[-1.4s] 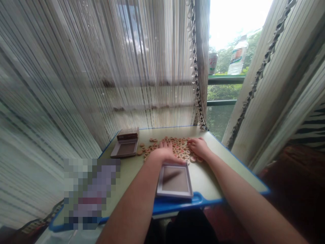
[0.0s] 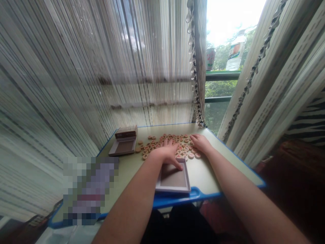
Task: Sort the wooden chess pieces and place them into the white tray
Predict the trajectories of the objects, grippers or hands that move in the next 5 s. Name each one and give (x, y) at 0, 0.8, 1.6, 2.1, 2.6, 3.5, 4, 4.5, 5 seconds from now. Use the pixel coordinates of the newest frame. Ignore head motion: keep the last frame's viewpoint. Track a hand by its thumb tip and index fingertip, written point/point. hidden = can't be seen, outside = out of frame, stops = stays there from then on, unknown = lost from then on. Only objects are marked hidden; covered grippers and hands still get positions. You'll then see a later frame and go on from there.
left hand: (182, 172)/(179, 143) (184, 170)/(182, 146) (176, 152)/(167, 142) (160, 165)/(154, 162) (157, 170)/(153, 173) (151, 168)/(153, 166) (147, 170)/(154, 162) (156, 167)/(156, 160) (161, 167)/(156, 157)
right hand: (190, 136)/(189, 138) (194, 139)/(193, 137) (188, 144)/(186, 140) unknown

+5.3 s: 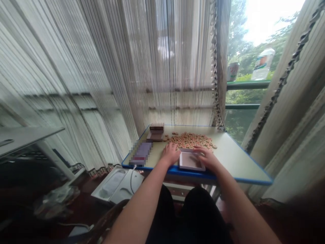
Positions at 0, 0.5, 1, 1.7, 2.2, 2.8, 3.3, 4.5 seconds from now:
left hand: (179, 150)/(178, 145) (181, 150)/(179, 147) (176, 147)/(176, 145) (183, 135)/(185, 136) (182, 137)/(185, 138) (176, 135)/(179, 133) (171, 133)/(175, 129) (172, 133)/(173, 133)
right hand: (200, 156)/(192, 151) (204, 150)/(199, 150) (207, 153)/(201, 152) (202, 147)/(195, 147) (200, 137)/(199, 136) (209, 137)/(207, 137) (201, 139)/(198, 139) (198, 140)/(197, 142)

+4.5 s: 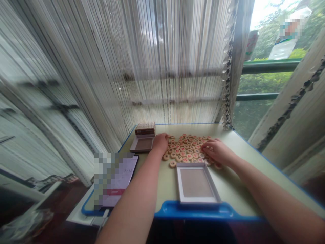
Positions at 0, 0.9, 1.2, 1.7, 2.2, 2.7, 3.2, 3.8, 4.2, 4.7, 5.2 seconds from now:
left hand: (166, 139)/(168, 137) (159, 147)/(162, 145) (159, 147)/(162, 144) (161, 145)/(164, 139) (174, 144)/(176, 143) (187, 149)/(189, 149) (181, 149)/(184, 149) (185, 147)/(186, 149) (182, 146)/(184, 147) (184, 146)/(185, 147) (191, 148)/(192, 148)
right hand: (204, 149)/(201, 149) (203, 148)/(201, 149) (203, 148)/(201, 149) (201, 149)/(199, 150) (202, 147)/(200, 146) (197, 151)/(195, 150) (205, 146)/(204, 147) (207, 145)/(208, 146) (202, 146)/(202, 147) (201, 142)/(200, 142) (199, 143)/(199, 143)

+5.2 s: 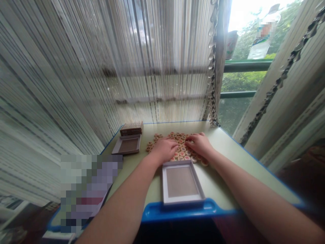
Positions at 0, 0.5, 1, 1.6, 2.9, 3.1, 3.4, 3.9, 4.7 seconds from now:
left hand: (178, 146)/(179, 147) (164, 143)/(170, 141) (174, 149)/(177, 147) (171, 149)/(176, 150) (163, 163)/(165, 165) (166, 163)/(166, 164) (175, 162)/(174, 163) (172, 161)/(177, 162) (175, 156)/(172, 160)
right hand: (186, 142)/(186, 142) (189, 141)/(188, 143) (186, 146)/(184, 146) (187, 144)/(186, 144) (179, 166)/(178, 165) (179, 166)/(178, 164) (182, 168)/(180, 169) (184, 167)/(183, 166) (183, 167)/(183, 165)

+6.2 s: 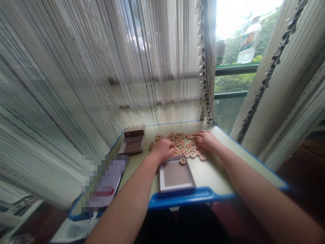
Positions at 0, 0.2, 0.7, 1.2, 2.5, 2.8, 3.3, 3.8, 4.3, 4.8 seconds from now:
round wooden chess piece: hidden hidden (193, 137) (178, 162) (182, 165) stops
left hand: (173, 148)/(175, 150) (172, 147)/(175, 149) (172, 147)/(175, 150) (174, 159)/(173, 158) (171, 158)/(171, 158) (171, 158)/(171, 158) (171, 147)/(172, 146) (163, 147)/(169, 142) (172, 146)/(173, 145) (175, 147)/(175, 146)
right hand: (196, 137)/(194, 137) (193, 140)/(192, 141) (192, 137)/(192, 136) (177, 167)/(176, 167) (183, 170)/(180, 166) (183, 161)/(180, 162) (194, 139)/(190, 137) (195, 142)/(192, 142) (193, 140)/(190, 140) (189, 141)/(186, 142)

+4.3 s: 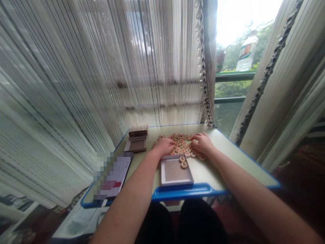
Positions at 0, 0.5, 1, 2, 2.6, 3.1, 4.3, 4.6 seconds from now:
round wooden chess piece: hidden hidden (181, 138) (182, 154) (181, 158) stops
left hand: (174, 145)/(175, 145) (176, 147)/(177, 146) (180, 145)/(180, 141) (178, 156)/(178, 153) (177, 156)/(176, 156) (178, 154)/(178, 155) (176, 148)/(176, 145) (174, 142)/(175, 141)
right hand: (193, 141)/(191, 141) (189, 142)/(187, 142) (185, 142)/(182, 141) (183, 157)/(183, 154) (183, 158)/(183, 157) (183, 158)/(182, 157) (189, 149)/(186, 147) (190, 138)/(184, 134)

